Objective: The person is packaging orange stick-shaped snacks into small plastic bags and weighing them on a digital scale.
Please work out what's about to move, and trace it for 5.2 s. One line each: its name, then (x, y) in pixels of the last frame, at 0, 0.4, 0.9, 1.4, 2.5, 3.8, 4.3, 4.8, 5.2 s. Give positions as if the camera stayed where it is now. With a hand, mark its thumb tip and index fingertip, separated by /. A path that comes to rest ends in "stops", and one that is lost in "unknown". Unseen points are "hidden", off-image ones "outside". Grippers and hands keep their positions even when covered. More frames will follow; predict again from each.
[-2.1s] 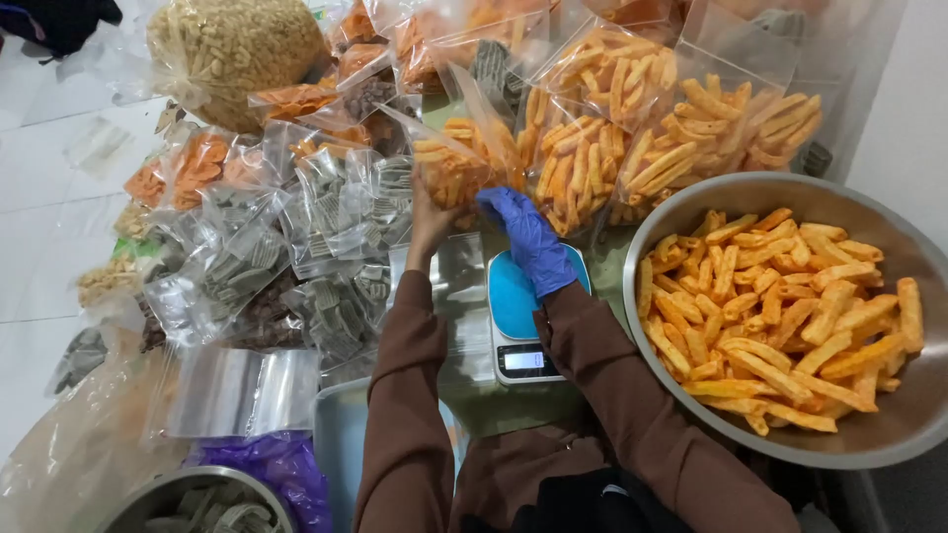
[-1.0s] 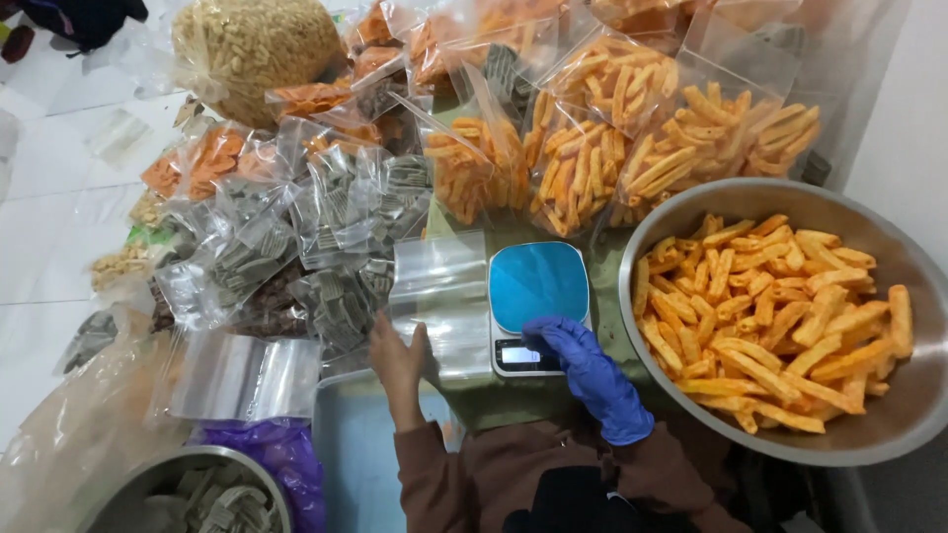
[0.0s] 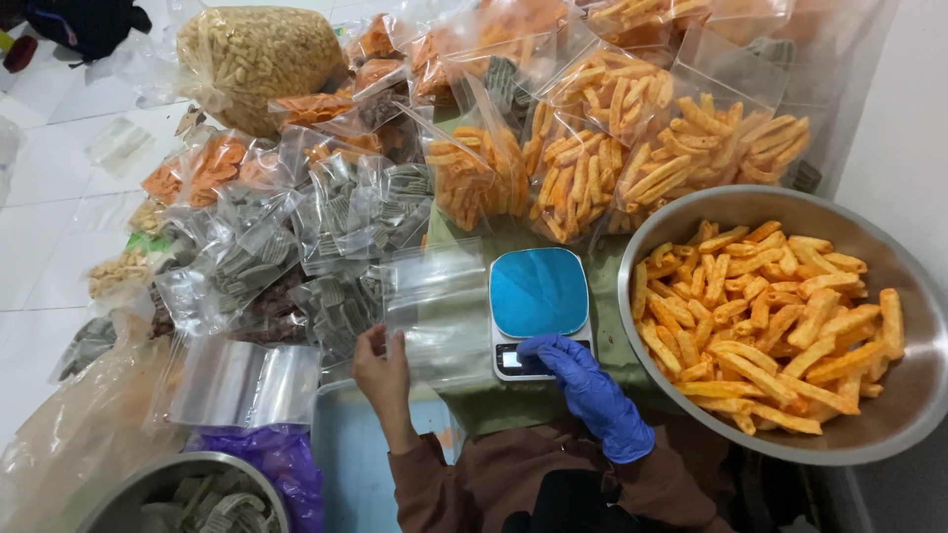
clear zip bag: (441, 335) (440, 340) (424, 332) (535, 331) (532, 327) (530, 318) (524, 313) stops
left hand: (401, 335)/(384, 330) (419, 335)/(408, 344) (396, 344)/(400, 344) (500, 360)/(488, 395) (438, 370)/(445, 343) (548, 407)/(529, 358) (548, 404)/(533, 364) (553, 406)/(533, 362) (548, 398)/(531, 363)
right hand: (539, 347)/(520, 344) (536, 349)/(517, 346) (532, 354)/(517, 352) (571, 370)/(545, 351) (548, 366)/(530, 362) (546, 378)/(535, 340) (546, 393)/(530, 348) (552, 388)/(536, 351) (555, 386)/(537, 350)

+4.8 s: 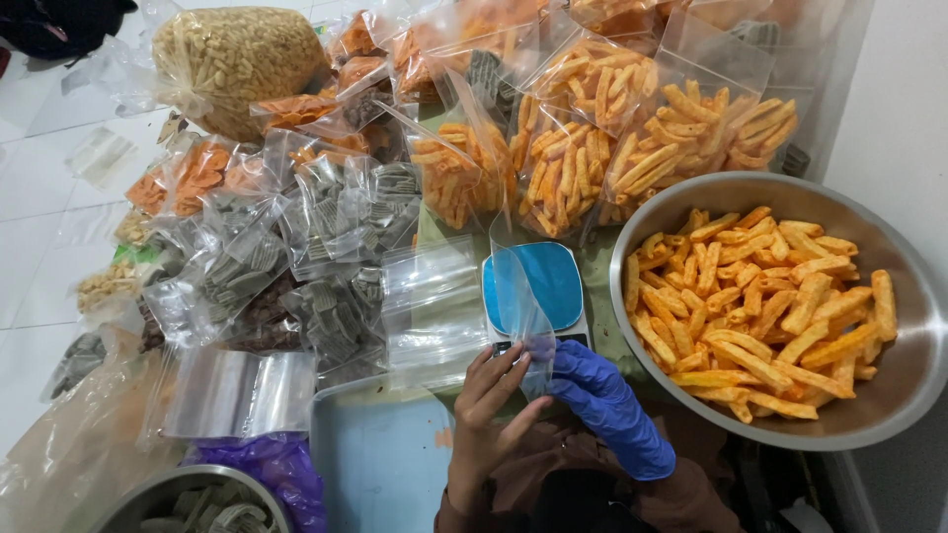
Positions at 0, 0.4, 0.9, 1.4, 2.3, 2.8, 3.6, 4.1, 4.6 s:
clear zip bag: (518, 308) (515, 308) (514, 310) (512, 310) (540, 301) (550, 291) (539, 298) (539, 299) (526, 292)
left hand: (550, 399)/(527, 357) (544, 391)/(526, 357) (548, 396)/(524, 360) (541, 394)/(522, 364) (552, 380)/(545, 352) (557, 370)/(546, 341) (562, 377)/(546, 346) (565, 378)/(544, 344) (535, 367)/(534, 334)
right hand: (547, 382)/(530, 345) (550, 379)/(531, 344) (551, 384)/(536, 350) (545, 383)/(526, 355) (548, 361)/(537, 338) (562, 356)/(551, 338) (552, 363)/(551, 344) (558, 359)/(554, 346) (557, 360)/(551, 361)

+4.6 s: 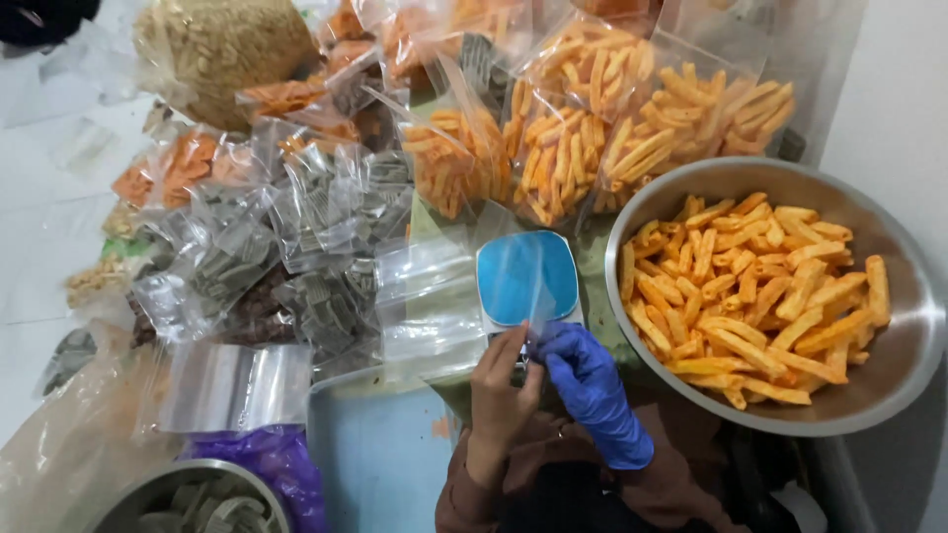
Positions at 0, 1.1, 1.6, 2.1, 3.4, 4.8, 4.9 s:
clear zip bag: (518, 284) (523, 285) (529, 285) (538, 293) (530, 286) (523, 300) (524, 294)
left hand: (529, 359)/(528, 327) (526, 354)/(533, 341) (518, 351)/(513, 325) (518, 344)/(515, 335) (526, 359)/(518, 333) (504, 383)/(507, 370) (499, 355)/(501, 346)
right hand: (551, 353)/(545, 353) (541, 342)/(531, 332) (520, 349)/(511, 330) (526, 363)/(527, 354) (545, 348)/(537, 329) (547, 279)/(552, 279) (517, 295)/(532, 282)

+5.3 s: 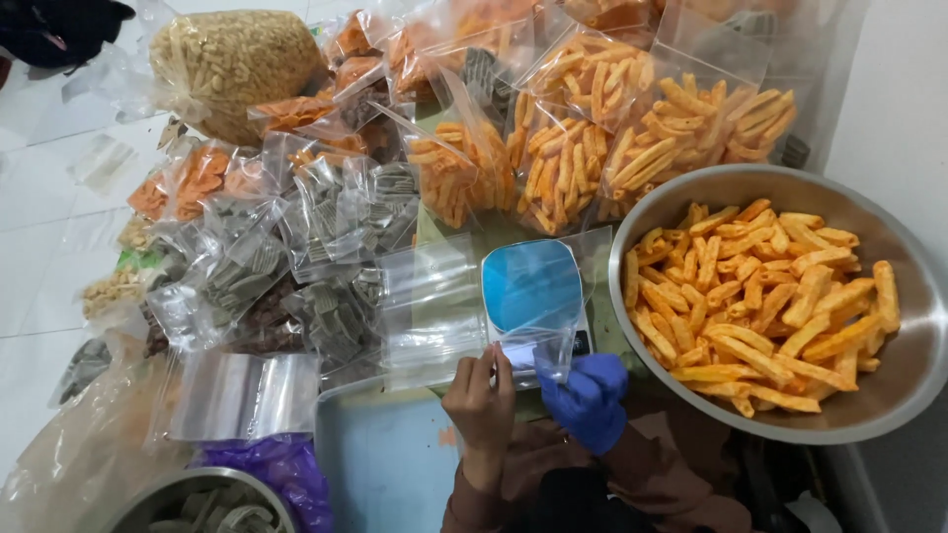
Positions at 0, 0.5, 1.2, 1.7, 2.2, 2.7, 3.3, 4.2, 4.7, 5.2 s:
clear zip bag: (542, 303) (516, 314) (503, 329) (495, 330) (503, 335) (489, 349) (491, 343) (521, 356) (543, 333) (525, 291)
left hand: (494, 345)/(494, 350) (510, 361)/(505, 361) (549, 382)/(548, 378) (570, 390)/(565, 383) (578, 397)/(576, 390) (588, 403)/(587, 401) (582, 452)/(598, 395) (558, 380)/(591, 370) (546, 368)/(553, 286) (547, 344)/(526, 240)
right hand: (544, 358)/(568, 382) (551, 372)/(534, 364) (510, 340)/(470, 318) (444, 317)/(447, 306) (444, 334)/(438, 308) (415, 330)/(431, 334) (457, 356)/(420, 343) (539, 368)/(520, 361) (632, 355)/(601, 331) (629, 319)/(658, 301)

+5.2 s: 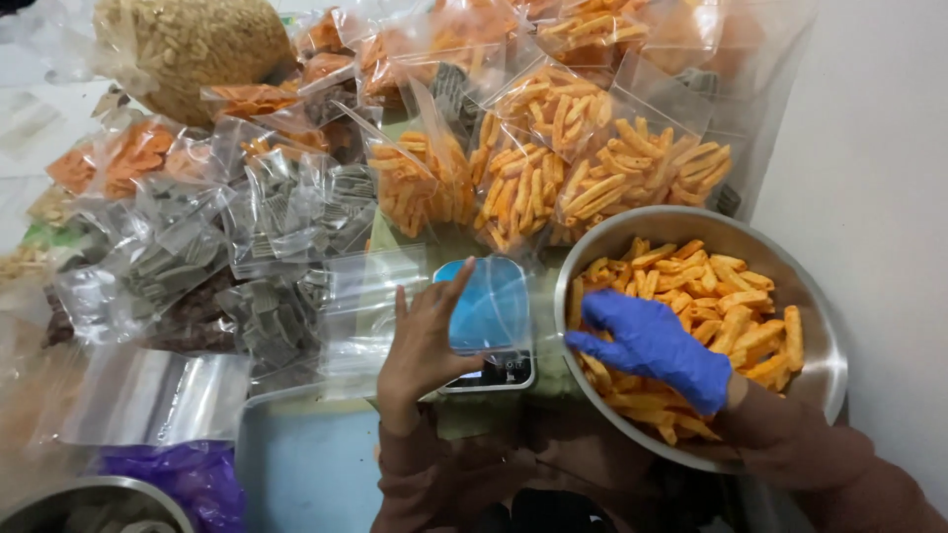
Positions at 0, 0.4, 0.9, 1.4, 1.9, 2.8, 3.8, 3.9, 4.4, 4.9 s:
clear zip bag: (467, 308) (472, 307) (475, 313) (484, 320) stops
steel bowl of orange snack sticks: (701, 338) (693, 341) (680, 349) stops
pair of orange snack sticks: hidden hidden hidden hidden hidden (615, 295) (601, 297) (595, 291) (599, 247) (551, 280)
left hand: (484, 362)/(471, 257) (483, 361)/(459, 254) (474, 364)/(447, 260) (481, 366)/(461, 266) (489, 372)/(477, 269) stops
right hand: (564, 342)/(593, 327) (539, 375)/(586, 383) (534, 366)/(558, 367) (583, 322)/(583, 284) (593, 325)/(584, 274) (616, 330)/(615, 304) (598, 318)/(588, 291) (594, 312)/(585, 282) (589, 235)/(602, 209) (544, 282)/(559, 250)

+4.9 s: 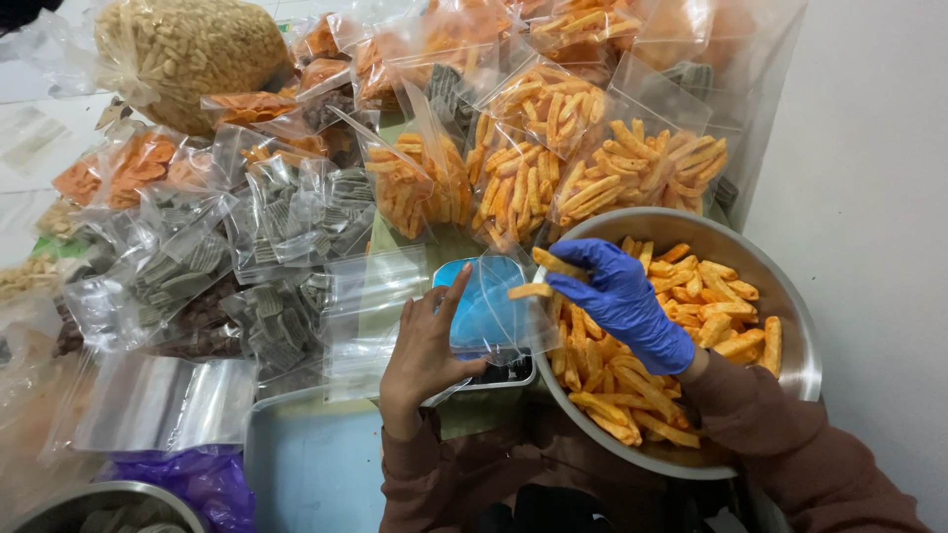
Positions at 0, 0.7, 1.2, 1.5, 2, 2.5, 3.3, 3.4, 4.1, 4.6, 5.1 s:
clear zip bag: (484, 314) (485, 314) (484, 316) (486, 318) (487, 317) (486, 317) (487, 315) (486, 315) (506, 324) (492, 317) (490, 317)
pair of orange snack sticks: (545, 277) (498, 298) (459, 314) (461, 316) (464, 315) (460, 316) (463, 314) (464, 314) (482, 314) (467, 315) (465, 315)
small bunch of orange snack sticks: hidden hidden hidden hidden (585, 315) (588, 316) (578, 258) (572, 270) (539, 311) (491, 308) (489, 309)
left hand: (486, 365)/(470, 267) (487, 366)/(470, 267) (486, 365)/(468, 266) (487, 366)/(469, 267) (488, 367)/(473, 268) (486, 368)/(468, 269) (487, 365)/(469, 267) (488, 365)/(471, 267) (502, 374)/(493, 271) (493, 365)/(474, 264) (491, 363)/(468, 266)
right hand: (538, 280)/(552, 247) (549, 283)/(536, 265) (568, 317)/(566, 270) (572, 339)/(564, 282) (578, 343)/(564, 305) (588, 338)/(572, 312) (574, 278)/(572, 233) (568, 286)/(563, 247) (535, 328)/(537, 292) (567, 278)/(562, 264) (601, 311)/(589, 256)

